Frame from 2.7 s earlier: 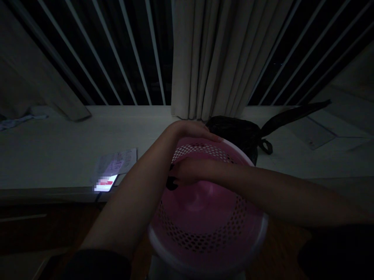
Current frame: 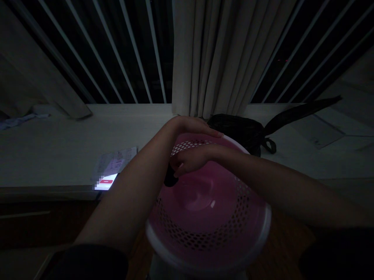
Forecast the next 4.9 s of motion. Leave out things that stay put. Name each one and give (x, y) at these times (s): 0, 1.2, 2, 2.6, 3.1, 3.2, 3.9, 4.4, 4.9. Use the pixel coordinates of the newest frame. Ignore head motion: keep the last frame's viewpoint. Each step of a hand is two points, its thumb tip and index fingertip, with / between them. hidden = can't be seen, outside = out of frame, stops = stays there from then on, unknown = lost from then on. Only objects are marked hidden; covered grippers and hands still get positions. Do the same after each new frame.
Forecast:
black cloth: (170, 177) (196, 176) (203, 174) (207, 174) (207, 172) (208, 173) (207, 175) (204, 179) (200, 186)
right hand: (176, 177)/(175, 175) (192, 167)/(179, 170) unknown

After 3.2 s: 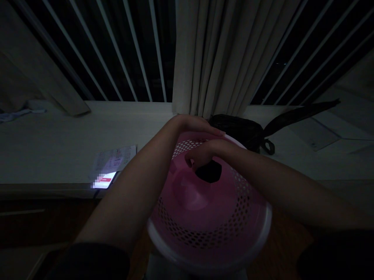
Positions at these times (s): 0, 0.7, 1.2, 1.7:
black cloth: (209, 172) (207, 174) (205, 178) (200, 185)
right hand: (195, 171)/(190, 167) (198, 172)/(194, 172) (194, 173)/(198, 171) (191, 178)/(199, 175)

